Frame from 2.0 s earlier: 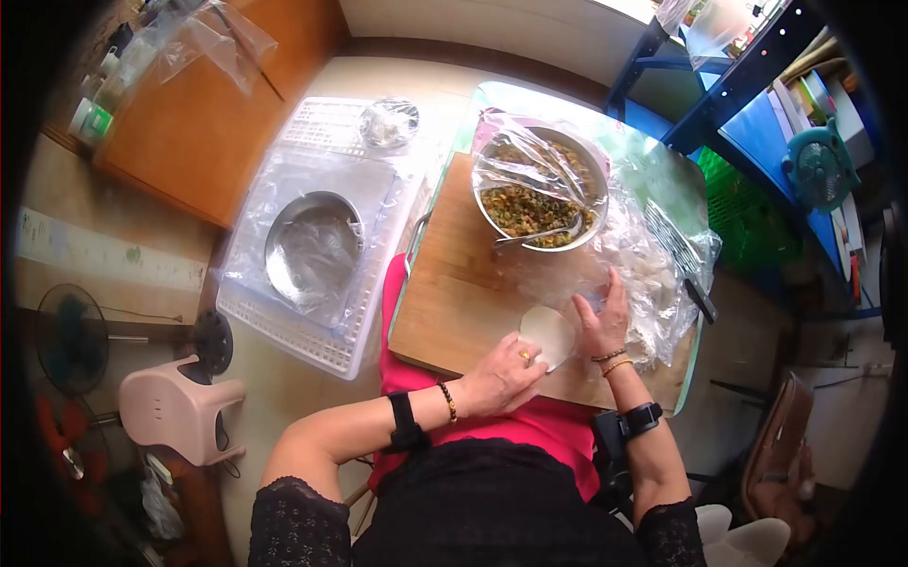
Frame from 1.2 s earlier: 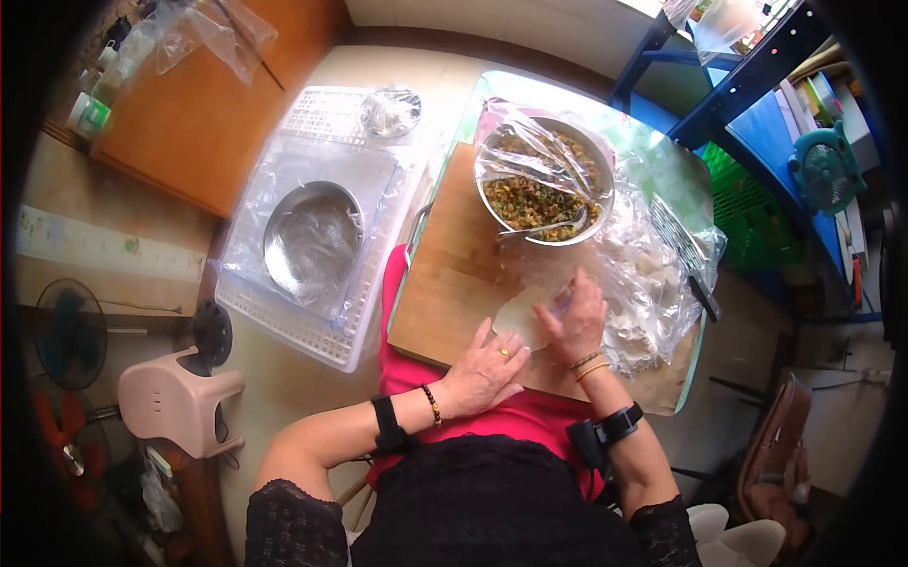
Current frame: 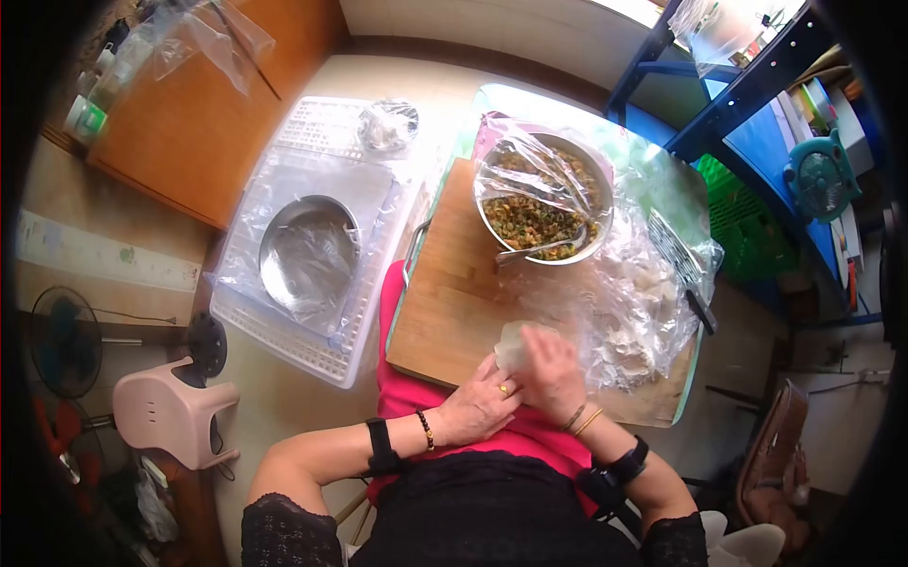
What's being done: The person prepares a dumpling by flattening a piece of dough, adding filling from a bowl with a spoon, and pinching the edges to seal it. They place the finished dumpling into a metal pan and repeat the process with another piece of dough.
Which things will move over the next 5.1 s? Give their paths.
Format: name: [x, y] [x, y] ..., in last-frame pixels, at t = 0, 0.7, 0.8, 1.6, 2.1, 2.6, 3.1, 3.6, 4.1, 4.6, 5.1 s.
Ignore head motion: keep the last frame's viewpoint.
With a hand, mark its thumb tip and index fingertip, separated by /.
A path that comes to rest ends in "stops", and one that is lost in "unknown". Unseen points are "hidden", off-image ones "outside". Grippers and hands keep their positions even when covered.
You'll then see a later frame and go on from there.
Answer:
round dough wrapper: [519, 346] [510, 342] [515, 343] [526, 346] [499, 336] [532, 354] [521, 350] [518, 335] [508, 332] [515, 336] [516, 337]
small clear rolling bottle: hidden hidden [545, 308] [582, 311] [558, 314] [561, 327] [563, 340] [562, 313] [561, 311] [560, 309] [554, 291]
left hand: [510, 417]/[525, 392] [501, 408]/[515, 373] [502, 409]/[512, 372] [528, 414]/[539, 378] [507, 379]/[504, 335] [519, 412]/[535, 385] [522, 408]/[535, 377] [517, 404]/[523, 370] [510, 414]/[521, 383] [513, 413]/[532, 378] [507, 417]/[527, 384]
right hand: [525, 365]/[535, 320] [507, 341]/[525, 296] [528, 309]/[554, 272] [563, 312]/[601, 279] [539, 323]/[568, 287] [535, 365]/[554, 322] [553, 344]/[580, 300] [542, 317]/[570, 277] [511, 357]/[518, 310] [541, 319]/[561, 277] [525, 305]/[552, 273]

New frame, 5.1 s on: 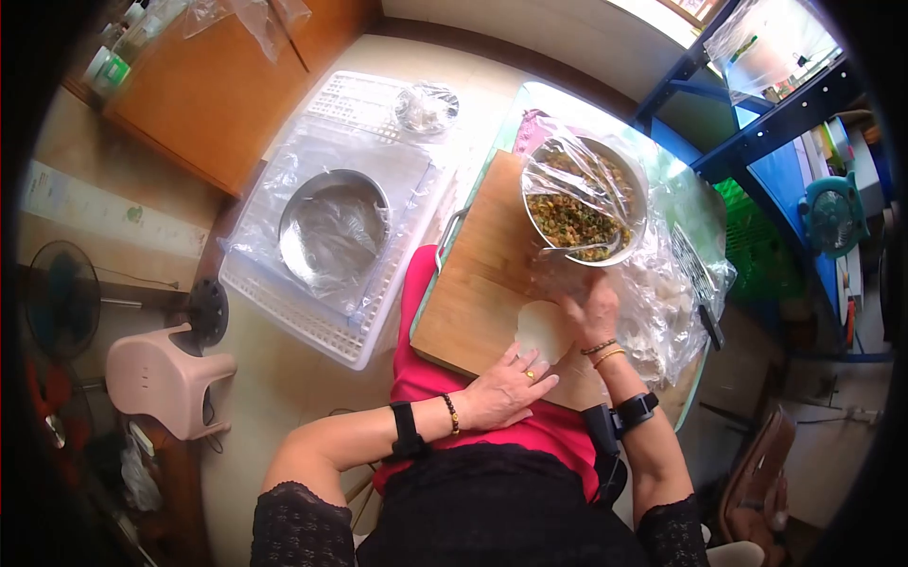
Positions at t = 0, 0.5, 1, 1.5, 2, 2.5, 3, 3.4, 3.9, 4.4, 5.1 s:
round dough wrapper: [545, 332] [548, 335] [545, 329] [554, 327] [549, 330] [552, 350] [521, 330] [538, 336] [541, 331] [538, 319] [533, 308]
metal spoon: [579, 248] [579, 248] [579, 248] [579, 248] [579, 248] [579, 248] [595, 241] [615, 219] [622, 217] [625, 221] [606, 256]
small clear rolling bottle: [579, 291] [598, 307] stops
left hand: [527, 410]/[551, 378] [531, 405]/[550, 380] [506, 342]/[508, 346] [514, 314]/[517, 343] [511, 316]/[516, 344] [547, 325]/[566, 331] [522, 315]/[542, 312] [537, 314]/[554, 314] [541, 312]/[558, 312] [537, 302]/[556, 298] [532, 285]/[550, 286]
right hand: [552, 301]/[582, 273] [593, 317]/[605, 309] [528, 367]/[534, 362] [534, 362]/[542, 361] [541, 357]/[547, 360] [574, 316]/[584, 314] [555, 255]/[566, 251] [624, 233]/[630, 234] [628, 213]/[626, 223] [632, 218]/[624, 229] [622, 264]/[618, 256]

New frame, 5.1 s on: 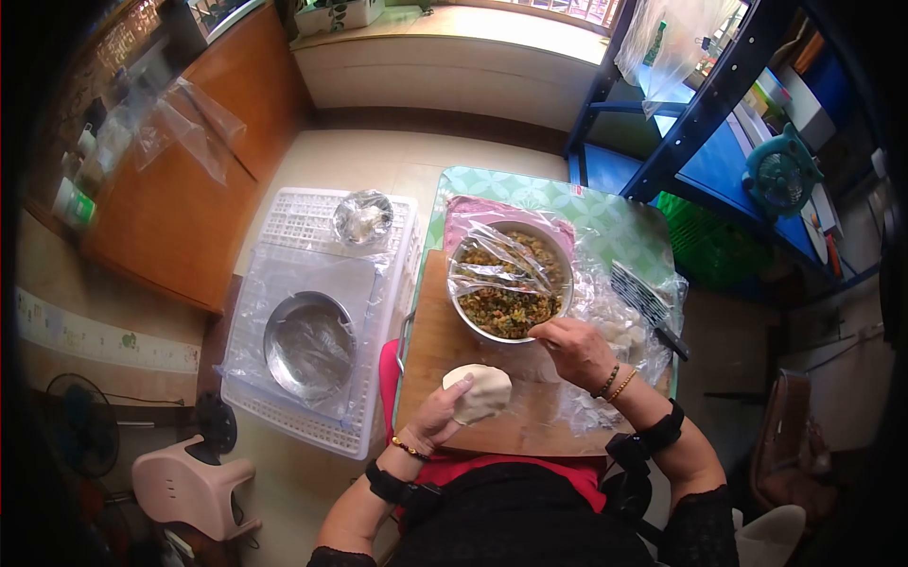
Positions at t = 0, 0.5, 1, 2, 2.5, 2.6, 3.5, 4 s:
round dough wrapper: [478, 393] [476, 390] [469, 379] [469, 352] [483, 353] [484, 355] [484, 365] [483, 369]
metal spoon: [535, 330] [554, 300] [555, 329] [560, 327] [519, 362] [511, 372] [510, 390] [509, 390]
left hand: [471, 376]/[491, 369] [465, 369]/[490, 367] [457, 357]/[483, 356] [452, 326]/[481, 324] [454, 322]/[494, 323] [454, 324]/[498, 327] [450, 330]/[499, 335] [450, 334]/[500, 342]
right hand: [543, 341]/[537, 336] [547, 299]/[546, 309] [567, 321]/[558, 322] [583, 325]/[570, 322] [535, 375]/[531, 364] [525, 388]/[519, 378] [527, 415]/[517, 404] [524, 415]/[514, 402]

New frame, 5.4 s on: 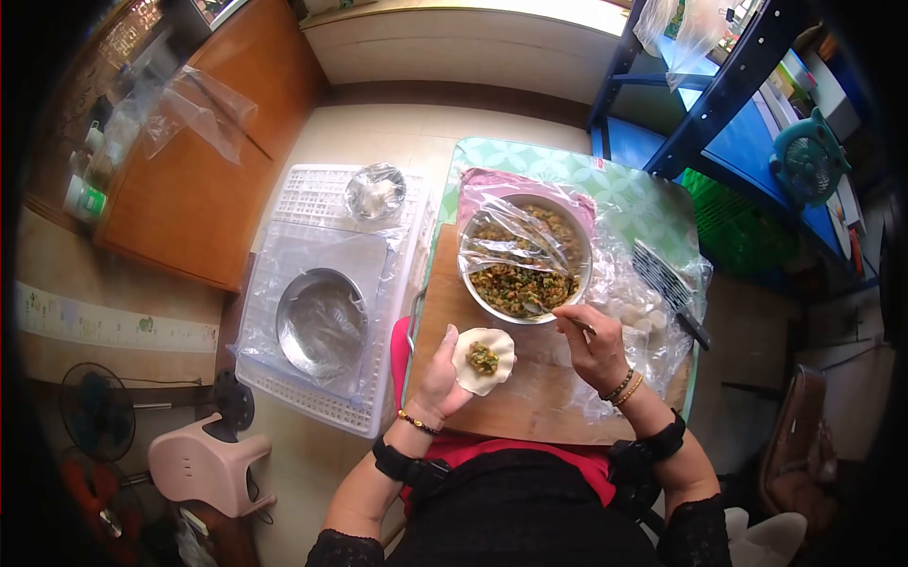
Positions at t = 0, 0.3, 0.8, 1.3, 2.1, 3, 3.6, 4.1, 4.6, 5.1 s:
round dough wrapper: [482, 359] [483, 358] [488, 352] [491, 350] [491, 350] [487, 383] [520, 425] [528, 432] stops
metal spoon: [555, 315] [551, 319] [559, 305] [552, 316] [523, 356] [545, 329] stops
left hand: [449, 325]/[500, 331] [452, 321]/[502, 329] [458, 317]/[504, 325] [461, 316]/[508, 324] [459, 314]/[508, 322] [456, 347]/[507, 355] [499, 390]/[541, 403] [513, 396]/[550, 411] [514, 397]/[549, 415] [520, 406]/[544, 411]
right hand: [564, 319]/[560, 312] [555, 326]/[551, 317] [571, 306]/[561, 303] [561, 323]/[553, 314] [536, 368]/[529, 362] [581, 353]/[575, 333] [543, 420]/[543, 420] [549, 427]/[553, 422] [551, 425]/[555, 420] [548, 417]/[548, 417]

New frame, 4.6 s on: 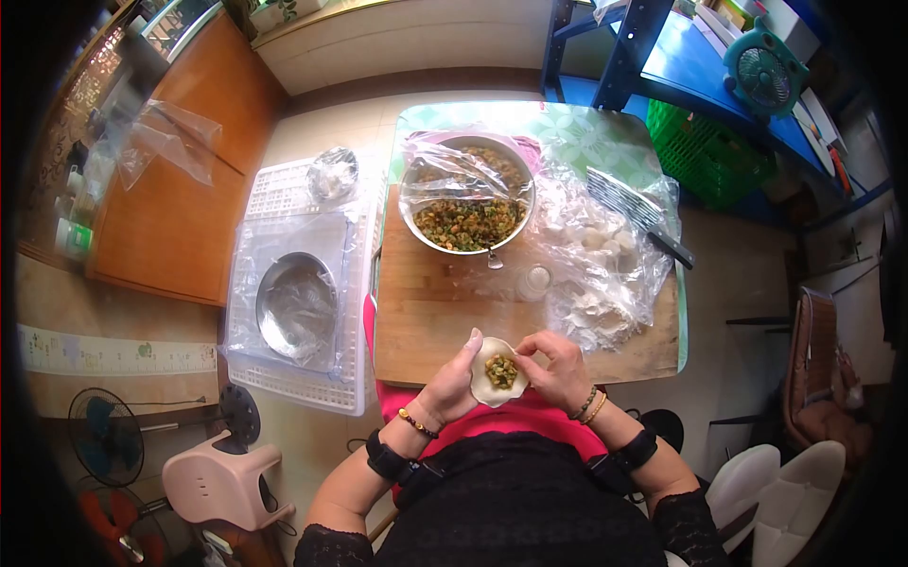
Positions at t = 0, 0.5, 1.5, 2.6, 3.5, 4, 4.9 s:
left hand: [472, 330]/[515, 347] [482, 341]/[512, 346] [478, 336]/[518, 351] [489, 348]/[520, 363] [487, 342]/[527, 367] [478, 336]/[517, 351] [485, 344]/[522, 357]
right hand: [519, 357]/[523, 352] [517, 352]/[519, 353] [515, 356]/[516, 359] [507, 375]/[514, 371] [508, 368]/[515, 368] [524, 354]/[526, 352] [512, 365]/[519, 358]

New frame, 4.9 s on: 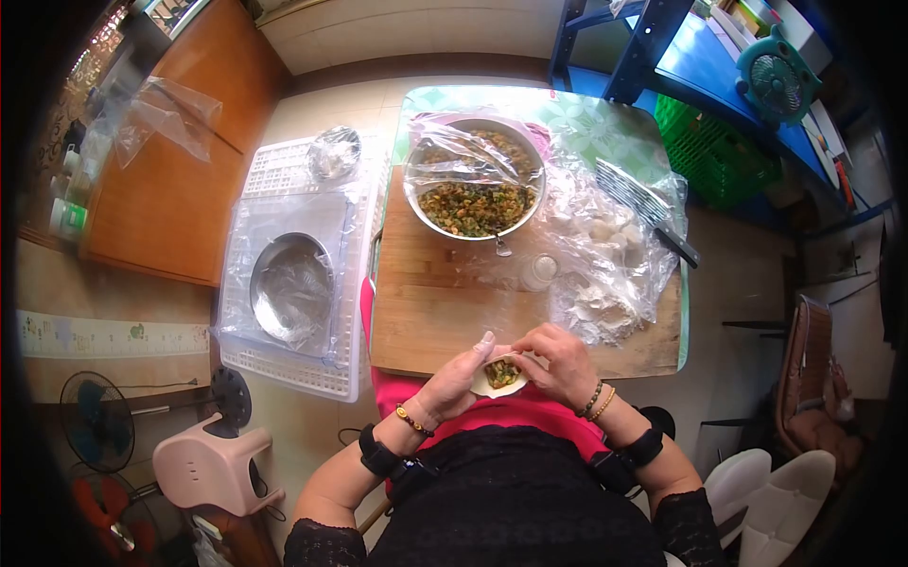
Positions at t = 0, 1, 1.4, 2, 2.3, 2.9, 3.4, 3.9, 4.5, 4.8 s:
round dough wrapper: [499, 374] [500, 365] [495, 357] [489, 347] [496, 354] [500, 348] [499, 353] [505, 362] [503, 375] [506, 376]
left hand: [489, 335]/[525, 349] [480, 325]/[517, 340] [476, 324]/[505, 328] [467, 317]/[504, 320] [480, 328]/[507, 329] [504, 359]/[511, 333] [505, 361]/[507, 335] [510, 373]/[519, 348] [513, 383]/[528, 357] [518, 389]/[531, 348]
right hand: [516, 357]/[523, 350] [535, 336]/[534, 338] [517, 343]/[521, 345] [511, 370]/[496, 362] [507, 374]/[508, 366] [523, 362]/[530, 331] [523, 357]/[524, 344] [525, 367]/[536, 347] [524, 376]/[529, 367] [526, 380]/[533, 374]

